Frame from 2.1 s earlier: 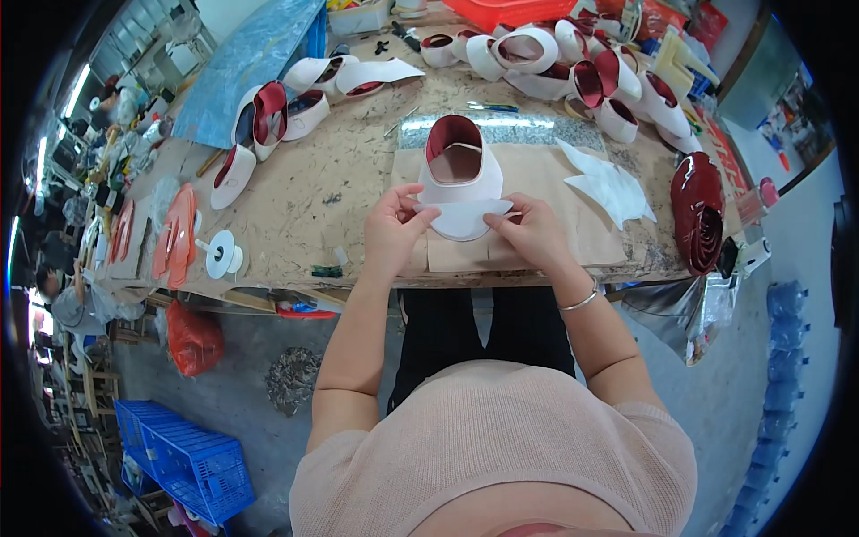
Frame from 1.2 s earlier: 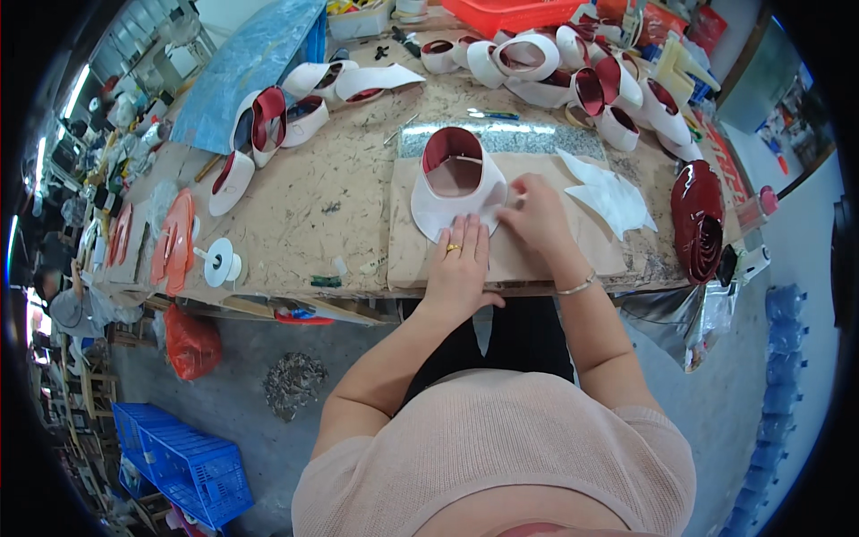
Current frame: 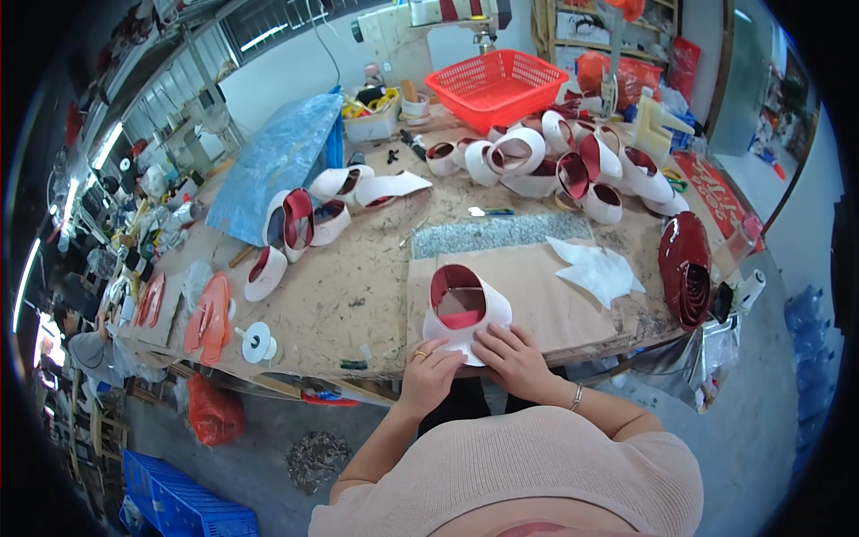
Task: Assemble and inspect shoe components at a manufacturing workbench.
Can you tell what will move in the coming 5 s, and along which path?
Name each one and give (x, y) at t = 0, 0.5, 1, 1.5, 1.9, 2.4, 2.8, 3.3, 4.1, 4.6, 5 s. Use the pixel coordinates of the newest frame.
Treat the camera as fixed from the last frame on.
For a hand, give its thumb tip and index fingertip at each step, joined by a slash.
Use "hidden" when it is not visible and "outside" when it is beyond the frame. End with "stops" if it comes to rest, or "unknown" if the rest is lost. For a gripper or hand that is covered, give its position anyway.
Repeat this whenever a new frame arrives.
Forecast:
burgundy shoe upper with white backing: (464, 311) (423, 312) (408, 256) (457, 270) (440, 278) (460, 277) (453, 272) (446, 270) (438, 272) (477, 248) (496, 255)
left hand: (457, 364)/(462, 356) (430, 272)/(425, 258) (385, 274)/(398, 244) (471, 299)/(464, 298) (390, 244)/(420, 235) (456, 309)/(463, 306) (426, 292)/(441, 285) (406, 271)/(424, 255) (394, 273)/(413, 254) (455, 300)/(466, 280) (478, 300)/(477, 297)
right hand: (489, 370)/(478, 347) (456, 324)/(440, 319) (489, 239)/(486, 232) (479, 241)/(477, 229) (478, 241)/(473, 241) (470, 268)/(467, 264) (468, 260)/(457, 269) (468, 261)/(457, 259) (461, 290)/(460, 266) (509, 296)/(510, 292) (514, 311)/(508, 302)

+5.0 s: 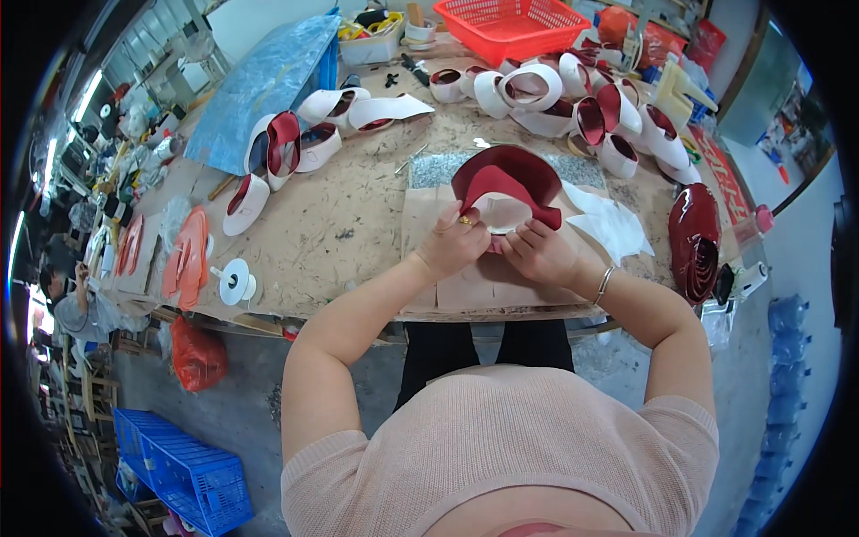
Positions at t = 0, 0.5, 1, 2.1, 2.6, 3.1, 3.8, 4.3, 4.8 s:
burgundy shoe upper with white backing: (505, 192) (495, 185) (496, 182) (536, 195) (491, 199) (486, 197) (482, 204) (486, 200) (476, 209)
left hand: (479, 239)/(478, 236) (482, 227)/(467, 222) (486, 228)/(470, 222) (486, 237)/(495, 229) (481, 243)/(482, 221) (483, 243)/(495, 229) (467, 246)/(466, 232) (453, 239)/(466, 227) (449, 244)/(451, 238)
right hand: (518, 255)/(513, 244) (507, 228)/(507, 213) (500, 228)/(513, 220) (508, 267)/(511, 245) (511, 269)/(512, 244) (511, 267)/(503, 247) (504, 266)/(496, 247) (492, 267)/(485, 245) (491, 268)/(479, 246)

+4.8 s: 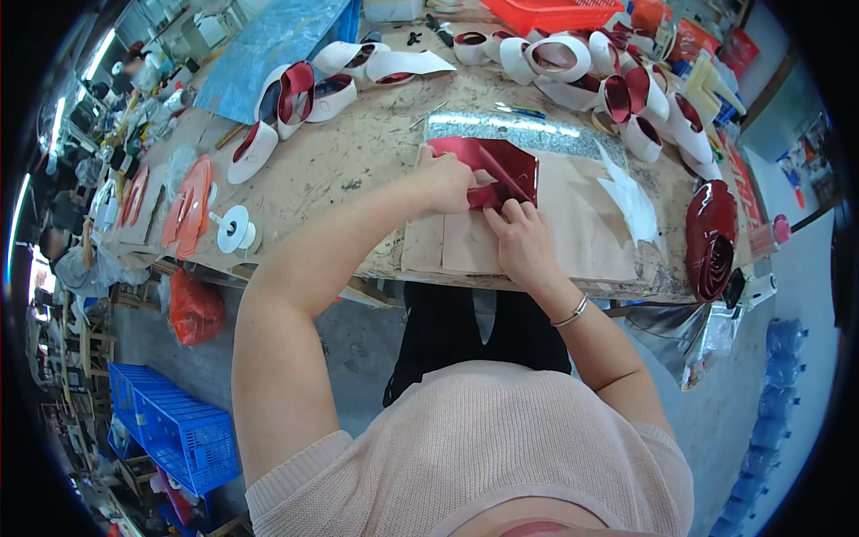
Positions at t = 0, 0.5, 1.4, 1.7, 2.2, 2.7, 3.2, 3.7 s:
burgundy shoe upper with white backing: (493, 170) (495, 166) (484, 169) (457, 176) (453, 177) (473, 179) (473, 176) (467, 131)
left hand: (460, 204)/(464, 199) (450, 203)/(463, 193) (431, 196)/(439, 192) (430, 204)/(423, 204) (489, 225)/(494, 203) (508, 232)/(501, 200) (523, 239)/(518, 203) (496, 198)/(501, 192)
right hand: (503, 233)/(492, 209) (488, 234)/(483, 208) (467, 231)/(463, 208) (467, 228)/(456, 205) (463, 238)/(456, 214) (533, 236)/(527, 216) (543, 197)/(545, 186) (523, 142)/(523, 133)

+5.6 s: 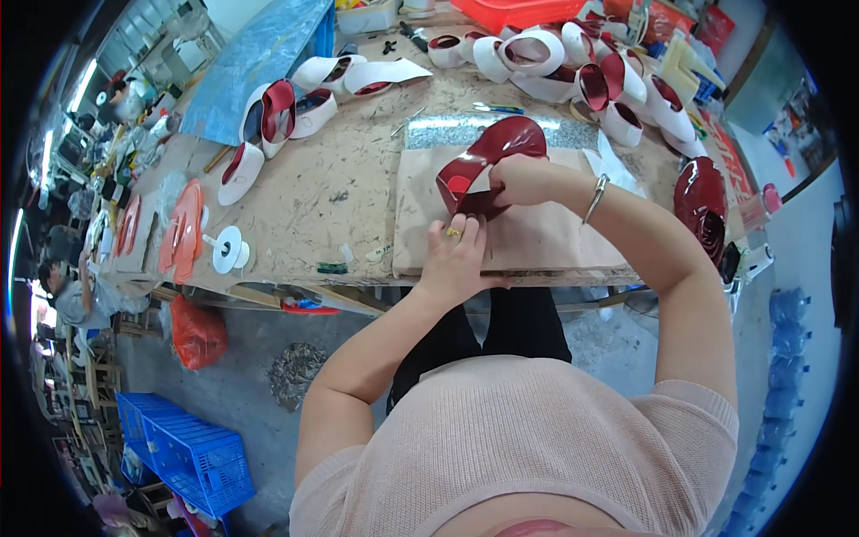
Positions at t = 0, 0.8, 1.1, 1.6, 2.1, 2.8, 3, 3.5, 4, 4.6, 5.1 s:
burgundy shoe upper with white backing: (489, 164) (489, 168) (480, 170) (486, 172) (490, 183) (499, 175) (499, 176) (425, 121) (467, 166) (471, 165) (478, 171)
left hand: (506, 285)/(483, 221) (521, 287)/(497, 219) (521, 283)/(498, 217) (521, 286)/(498, 217) (531, 285)/(509, 211) (447, 235)/(450, 212) (440, 234)/(439, 219) (459, 200)/(460, 195) (513, 248)/(494, 205) (515, 237)/(492, 195) (504, 226)/(505, 215)
right hand: (501, 207)/(499, 196) (524, 194)/(518, 178) (530, 203)/(524, 192) (520, 196)/(519, 186) (518, 196)/(521, 188) (477, 243)/(484, 208) (459, 249)/(470, 212) (491, 206)/(497, 185) (510, 191)/(507, 170) (507, 201)/(505, 179) (516, 199)/(498, 192)

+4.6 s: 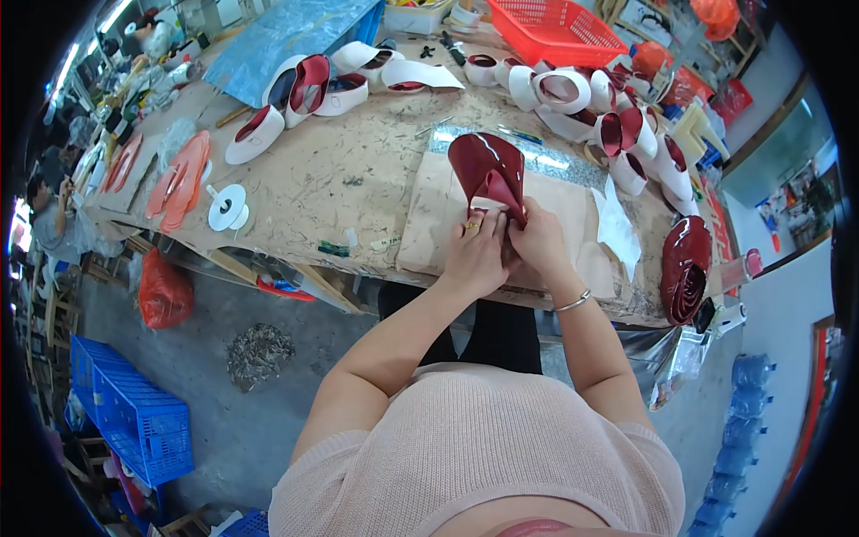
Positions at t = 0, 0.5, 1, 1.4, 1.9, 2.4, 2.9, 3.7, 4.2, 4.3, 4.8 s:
burgundy shoe upper with white backing: (489, 180) (499, 186) (499, 190) (523, 208) (491, 211) (481, 240) (483, 239) (489, 240) (502, 235) (500, 229) (530, 237)
left hand: (516, 256)/(502, 213) (513, 242)/(515, 232) (509, 244)/(507, 226) (515, 262)/(514, 244) (475, 242)/(474, 221) (474, 233)/(481, 207) (468, 234)/(450, 218) (465, 228)/(458, 221) (478, 217)/(475, 207) (479, 214)/(476, 208) (517, 213)/(516, 203)
right hand: (514, 221)/(516, 200) (530, 219)/(512, 210) (529, 201)/(508, 206) (553, 205)/(538, 209) (507, 239)/(512, 247) (498, 224)/(495, 212) (507, 219)/(503, 218) (521, 225)/(516, 209) (511, 233)/(509, 173) (509, 222)/(506, 179) (537, 225)/(533, 208)

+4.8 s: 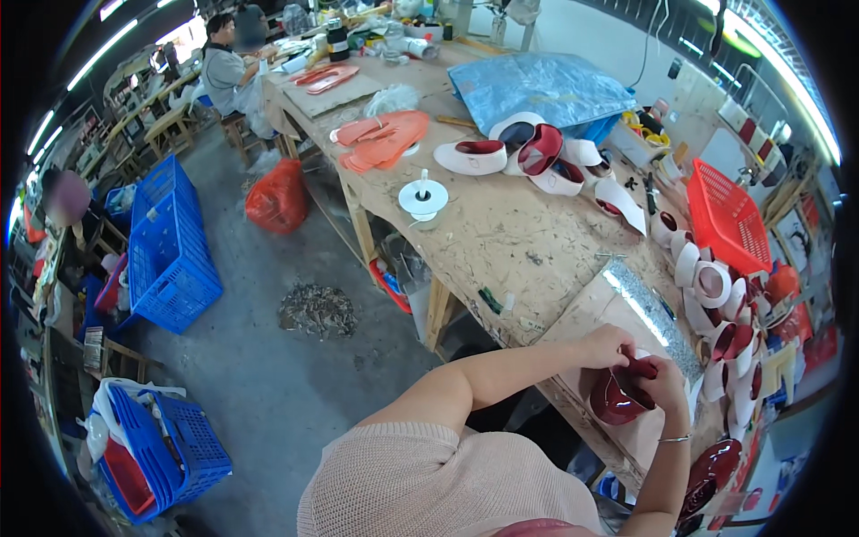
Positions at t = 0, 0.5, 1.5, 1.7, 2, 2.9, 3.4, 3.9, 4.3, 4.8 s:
burgundy shoe upper with white backing: (624, 388) (623, 378) (604, 384) (605, 385) (613, 387) (599, 395) (609, 391) (604, 399) (619, 392) (612, 397)
left hand: (628, 364)/(632, 356) (613, 398)/(600, 382) (586, 394)/(599, 370) (594, 387)/(604, 365) (594, 389)/(595, 379) (582, 385)/(608, 368) (592, 387)/(607, 376) (589, 381)/(614, 379) (600, 390)/(620, 382) (594, 386)/(621, 381)
right hand: (635, 382)/(640, 367) (630, 363)/(635, 358) (607, 352)/(616, 352) (612, 354)/(618, 348) (633, 381)/(639, 365) (614, 367)/(627, 358) (626, 382)/(632, 368) (622, 367)/(629, 364) (637, 398)/(645, 371) (625, 375)/(634, 371)

